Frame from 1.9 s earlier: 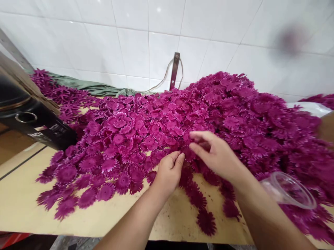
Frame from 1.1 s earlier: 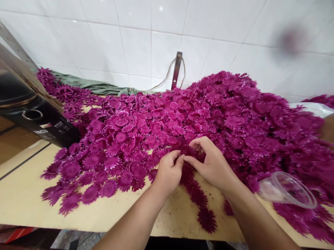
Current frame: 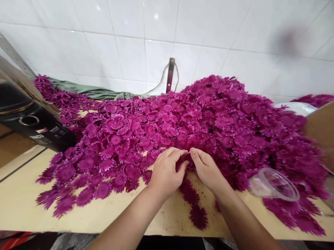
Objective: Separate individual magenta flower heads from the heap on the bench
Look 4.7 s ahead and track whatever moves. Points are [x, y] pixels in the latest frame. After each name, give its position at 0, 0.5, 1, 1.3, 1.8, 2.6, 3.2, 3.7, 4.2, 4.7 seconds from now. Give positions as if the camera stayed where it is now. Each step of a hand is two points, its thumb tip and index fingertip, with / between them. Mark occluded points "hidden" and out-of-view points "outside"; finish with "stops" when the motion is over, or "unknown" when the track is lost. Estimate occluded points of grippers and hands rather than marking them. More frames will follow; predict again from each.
stack of magenta flower heads: [187, 158] [195, 158] [209, 168] [208, 159] [204, 157] [210, 160] [216, 171] [213, 166] [212, 165] [208, 163]
magenta flower head: hidden hidden hidden hidden hidden [206, 155] [179, 118] hidden hidden hidden
left hand: [185, 161]/[189, 153] [188, 149]/[190, 152] [178, 126]/[175, 119] [204, 154]/[204, 148] [196, 145]/[199, 149] [207, 159]/[210, 160] [177, 120]/[176, 115] [208, 167]/[212, 165] [208, 164]/[211, 163] [199, 154]/[200, 160]
right hand: [190, 149]/[189, 160] [194, 160]/[191, 150] [207, 161]/[202, 162] [209, 149]/[207, 161] [202, 159]/[200, 152] [213, 158]/[211, 153] [213, 172]/[210, 163] [215, 163]/[213, 155] [213, 167]/[211, 155] [210, 169]/[211, 158]

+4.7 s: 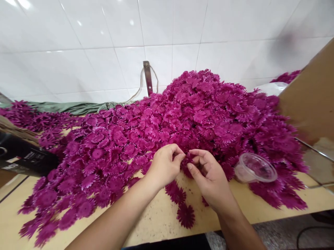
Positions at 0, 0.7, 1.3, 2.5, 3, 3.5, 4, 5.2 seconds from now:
stack of magenta flower heads: [187, 160] [190, 161] [192, 165] [187, 160] [194, 162] [190, 161] [195, 162] [189, 162]
left hand: [178, 152]/[180, 158] [188, 158]/[191, 159] [190, 162]/[190, 167] [175, 142]/[177, 146] [191, 156]/[193, 155] [176, 144]/[178, 149] [186, 153]/[190, 152] [188, 163]/[190, 165]
right hand: [188, 166]/[189, 155] [192, 161]/[193, 157] [192, 157]/[194, 156] [187, 165]/[188, 167] [191, 158]/[195, 169] [188, 168]/[189, 174] [196, 160]/[194, 165] [194, 155]/[194, 157]

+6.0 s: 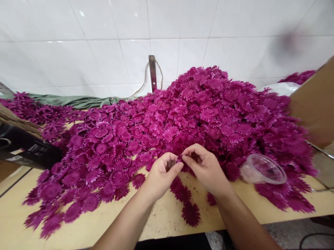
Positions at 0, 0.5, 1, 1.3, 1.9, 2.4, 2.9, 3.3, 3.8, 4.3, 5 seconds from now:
stack of magenta flower heads: [183, 160] [174, 165] [168, 164] [168, 172] [161, 167] [157, 166] [157, 164] [155, 168] [151, 169] [154, 165] [158, 163]
magenta flower head: hidden hidden [170, 162] [193, 134] hidden hidden hidden hidden hidden hidden hidden
left hand: [187, 161]/[180, 164] [176, 165]/[169, 171] [172, 166]/[166, 173] [168, 173]/[163, 178] [161, 166]/[160, 171] [157, 163]/[151, 173] [157, 162]/[153, 174] [155, 166]/[150, 174] [150, 161]/[152, 175] [150, 164]/[150, 173] [150, 165]/[151, 163]
right hand: [184, 157]/[183, 160] [195, 123]/[196, 115] [173, 165]/[169, 164] [194, 137]/[193, 140] [163, 166]/[161, 163] [162, 171]/[161, 161] [159, 163]/[159, 167] [187, 122]/[189, 119] [152, 168]/[154, 169] [183, 124]/[183, 119] [160, 159]/[163, 164]

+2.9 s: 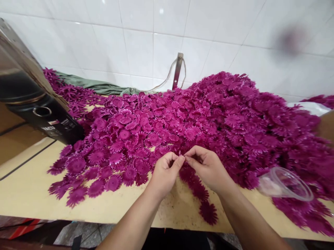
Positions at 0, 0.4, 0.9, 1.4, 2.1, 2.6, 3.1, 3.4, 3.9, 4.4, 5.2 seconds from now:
stack of magenta flower heads: [184, 158] [182, 161] [178, 162] [182, 159] [184, 157] [181, 161] [208, 171] [219, 164] [215, 160] [232, 163] [213, 156]
left hand: [187, 156]/[178, 167] [184, 159]/[175, 166] [180, 154]/[177, 167] [179, 156]/[175, 165] [176, 157]/[176, 156] [178, 158]/[180, 161] [168, 115]/[171, 113] [204, 141]/[209, 136] [212, 158]/[213, 164] [184, 109]/[185, 107] [214, 157]/[207, 156]
right hand: [186, 158]/[186, 161] [215, 123]/[217, 121] [179, 161]/[180, 162] [211, 125]/[211, 119] [185, 154]/[187, 159] [180, 159]/[185, 166] [206, 169]/[206, 168] [217, 157]/[214, 155] [221, 155]/[217, 155] [229, 167]/[227, 157] [228, 161]/[228, 152]

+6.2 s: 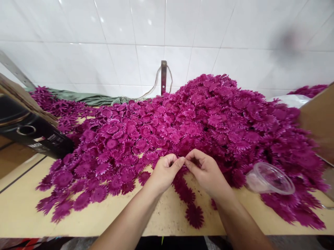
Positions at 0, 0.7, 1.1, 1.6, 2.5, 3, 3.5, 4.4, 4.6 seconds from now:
stack of magenta flower heads: [186, 161] [178, 164] [176, 168] [172, 165] [173, 165] [180, 160] [162, 159] [167, 170] [167, 171]
left hand: [188, 157]/[174, 168] [179, 162]/[168, 171] [176, 164]/[173, 168] [173, 158]/[164, 171] [169, 165]/[167, 170] [174, 160]/[177, 157] [167, 160]/[161, 169] [166, 165]/[158, 180] [166, 168]/[160, 180]
right hand: [186, 159]/[187, 164] [179, 161]/[182, 170] [205, 124]/[208, 117] [171, 168]/[173, 174] [181, 159]/[179, 166] [188, 154]/[189, 161] [205, 146]/[205, 153] [191, 148]/[192, 155] [197, 137]/[198, 134]

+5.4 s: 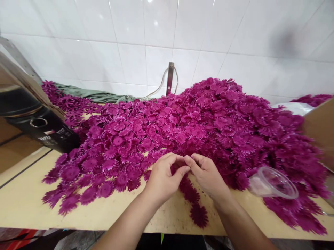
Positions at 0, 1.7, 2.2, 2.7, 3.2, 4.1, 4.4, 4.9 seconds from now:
magenta flower head: hidden hidden hidden hidden hidden [175, 144] [240, 143] hidden
small magenta flower head: hidden [149, 177] [149, 177] [149, 177] [149, 176] [166, 167] hidden hidden
left hand: [186, 166]/[186, 165] [150, 161]/[151, 158] [157, 166]/[163, 162] [143, 162]/[149, 161] [145, 164]/[151, 164] [170, 149]/[172, 139] [171, 153]/[174, 148] [171, 155]/[175, 152]

